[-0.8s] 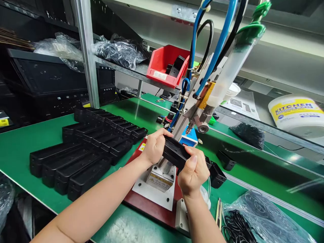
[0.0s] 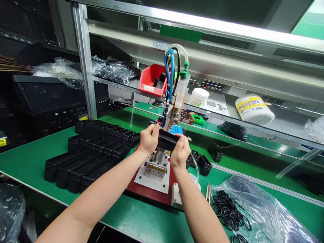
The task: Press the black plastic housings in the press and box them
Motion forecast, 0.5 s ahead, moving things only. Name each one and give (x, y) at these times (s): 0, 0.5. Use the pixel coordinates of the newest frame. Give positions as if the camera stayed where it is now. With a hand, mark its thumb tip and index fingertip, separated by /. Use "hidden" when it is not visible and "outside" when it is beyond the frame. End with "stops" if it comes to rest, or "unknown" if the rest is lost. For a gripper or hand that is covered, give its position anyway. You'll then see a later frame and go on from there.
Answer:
black plastic housing with lid: (168, 140) (171, 168)
left hand: (158, 125)/(162, 130) (160, 156)/(163, 150)
right hand: (182, 139)/(175, 135) (196, 163)/(181, 157)

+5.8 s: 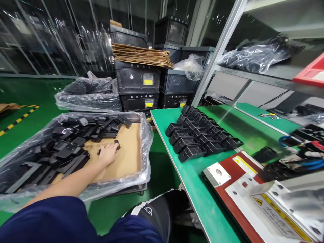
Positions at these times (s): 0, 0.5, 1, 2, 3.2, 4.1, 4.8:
black plastic cover with grille: (109, 148) (129, 143) (187, 198) outside outside outside outside
left hand: (117, 151)/(117, 146) (132, 146)/(127, 138) (186, 213)/(192, 181) outside outside outside outside

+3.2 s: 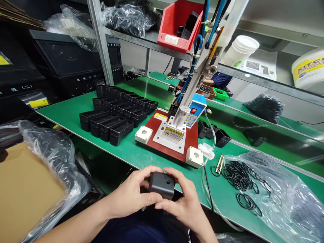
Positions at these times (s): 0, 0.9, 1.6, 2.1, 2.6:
black plastic cover with grille: (162, 185) (166, 180) (191, 117) (191, 111) (187, 112)
left hand: (163, 198)/(164, 174) (169, 195)/(166, 170) (189, 112)/(184, 106) (180, 100)/(181, 100) (177, 103)/(180, 101)
right hand: (157, 204)/(164, 171) (166, 187)/(169, 168) (193, 125)/(201, 112) (193, 113)/(195, 107) (189, 116)/(192, 108)

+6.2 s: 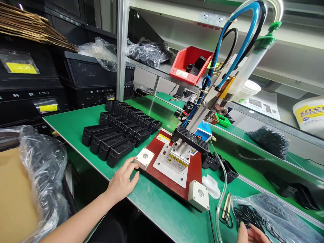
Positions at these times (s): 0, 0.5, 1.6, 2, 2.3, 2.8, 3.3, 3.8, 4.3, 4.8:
black rubber ring: hidden (226, 205) (220, 184) (202, 140) hidden hidden hidden hidden hidden hidden
left hand: (136, 171)/(137, 170) (136, 171)/(137, 170) (136, 171)/(137, 169) (136, 170)/(137, 170) (136, 170)/(137, 169) (136, 170)/(137, 170) (136, 170)/(137, 170) (136, 170)/(137, 170) (136, 170)/(137, 170) (137, 170)/(138, 156)

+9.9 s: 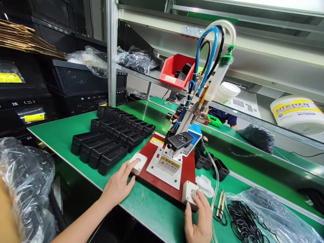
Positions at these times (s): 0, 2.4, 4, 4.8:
left hand: (131, 174)/(136, 160) (134, 175)/(136, 160) (135, 191)/(134, 173) (176, 229)/(173, 196)

